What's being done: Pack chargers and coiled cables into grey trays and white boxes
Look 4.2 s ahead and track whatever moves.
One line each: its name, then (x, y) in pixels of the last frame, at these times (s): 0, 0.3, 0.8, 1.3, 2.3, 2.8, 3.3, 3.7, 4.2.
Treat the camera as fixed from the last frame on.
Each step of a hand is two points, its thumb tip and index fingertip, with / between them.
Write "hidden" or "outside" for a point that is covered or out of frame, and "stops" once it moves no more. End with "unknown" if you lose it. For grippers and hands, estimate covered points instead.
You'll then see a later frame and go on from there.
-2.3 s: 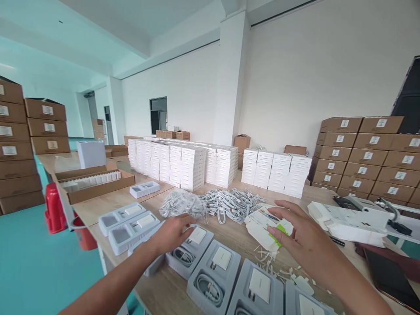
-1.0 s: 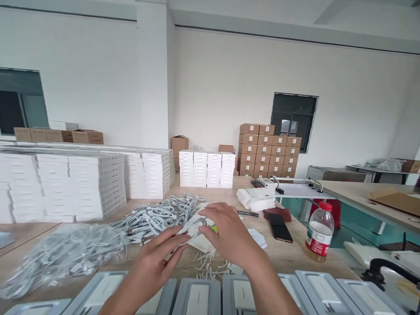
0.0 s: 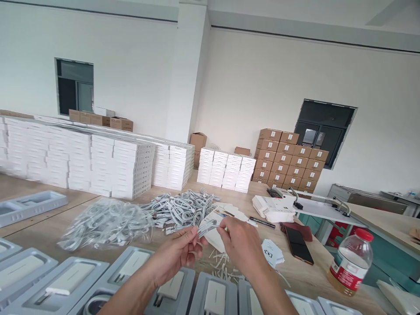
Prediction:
coiled white cable: (207, 227) (206, 230) (203, 232) (208, 234) (201, 235) (201, 234) (202, 232) (203, 234) (179, 233)
left hand: (199, 226)/(197, 240) (199, 226)/(197, 242) (197, 227)/(193, 243) (205, 241)/(204, 241) (194, 235)/(195, 245) (196, 237)/(199, 244) (202, 230)/(200, 244) (201, 231)/(199, 243) (168, 244)/(174, 227)
right hand: (223, 226)/(222, 234) (217, 221)/(218, 231) (210, 225)/(212, 234) (221, 225)/(217, 221) (210, 237)/(211, 244) (207, 227)/(208, 236) (208, 223)/(210, 232) (211, 229)/(211, 225) (219, 235)/(219, 221)

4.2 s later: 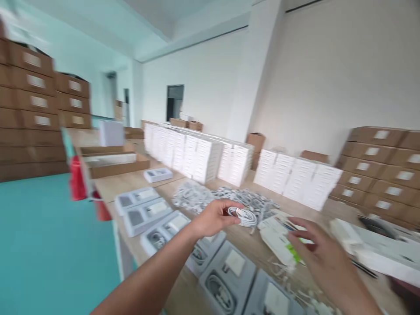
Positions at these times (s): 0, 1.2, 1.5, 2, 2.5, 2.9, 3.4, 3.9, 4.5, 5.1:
coiled white cable: (243, 216) (129, 224) (135, 219) stops
coiled white cable: hidden hidden hidden hidden hidden (236, 203) (275, 233) (285, 235) (275, 225) (271, 227)
left hand: (234, 222)/(237, 210) (130, 223)/(131, 229) (126, 217)/(129, 217) (160, 209)/(163, 211) (233, 218)/(231, 212) (239, 194)/(236, 196) (260, 203)/(257, 205) (276, 233)/(276, 228) (266, 216)/(260, 233) (266, 216)/(256, 231)
right hand: (284, 233)/(282, 220) (280, 246)/(274, 227) (285, 246)/(278, 229) (291, 242)/(281, 228) (301, 242)/(289, 225) (292, 240)/(282, 224) (288, 225)/(294, 209) (288, 217)/(285, 217) (291, 221)/(284, 210) (282, 221)/(281, 232)

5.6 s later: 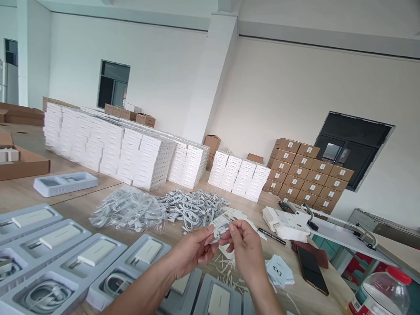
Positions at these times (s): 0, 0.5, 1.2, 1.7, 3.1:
coiled white cable: (221, 232) (225, 232) (218, 231) (219, 237) outside
left hand: (215, 224)/(206, 242) (220, 235)/(213, 239) (220, 231)/(220, 241) (219, 234)/(220, 243) outside
right hand: (230, 221)/(227, 230) (240, 228)/(235, 218) (233, 229)/(228, 232) (225, 228)/(227, 237) (215, 277)/(209, 252)

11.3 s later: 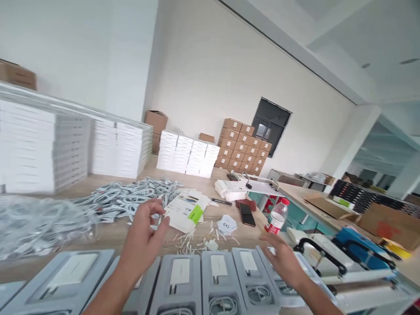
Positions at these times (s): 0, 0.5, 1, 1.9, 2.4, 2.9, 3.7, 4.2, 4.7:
flat white and green charger box: (186, 212) (185, 215) (151, 244) (176, 277) (172, 276) (171, 276) (178, 276) (171, 266) (161, 277)
left hand: (167, 217)/(165, 214) (166, 221)/(160, 238) (142, 206)/(161, 212) (182, 248)/(187, 233) (180, 245)/(186, 231) (180, 246)/(186, 232) (180, 250)/(189, 234) (180, 232)/(179, 219) (176, 227)/(176, 218)
right hand: (262, 245)/(258, 241) (179, 237)/(182, 223) (184, 260)/(167, 248) (209, 230)/(216, 234) (203, 235)/(202, 238) (204, 238)/(204, 238) (206, 245)/(206, 248) (225, 218)/(219, 219) (222, 243)/(221, 242)

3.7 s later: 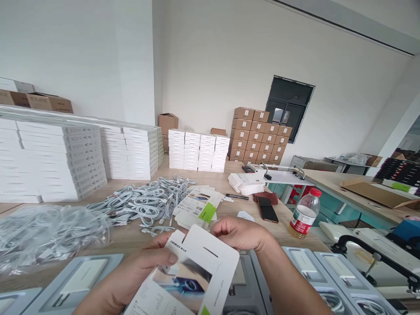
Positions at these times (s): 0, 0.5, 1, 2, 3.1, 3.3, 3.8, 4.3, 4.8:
flat white and green charger box: (186, 282) (179, 269) (168, 282) (173, 293) (176, 293) (176, 294) (175, 291) (176, 291) (180, 280)
small white hang tab: hidden hidden (229, 245) (184, 234) (185, 249) (184, 250) (185, 244) (187, 240) (189, 229)
left hand: (179, 258)/(191, 237) (180, 236)/(183, 219) (175, 230)/(179, 218) (177, 232)/(186, 252) (181, 245)/(189, 258) (180, 247)/(185, 263) (177, 244)/(180, 252) (179, 241)/(178, 253) (179, 234)/(182, 235)
right hand: (212, 249)/(213, 252) (236, 214)/(230, 216) (236, 242)/(234, 241) (194, 225)/(192, 230) (183, 238)/(182, 252) (185, 240)/(185, 254) (226, 222)/(221, 230) (200, 225)/(192, 219) (202, 220)/(197, 227)

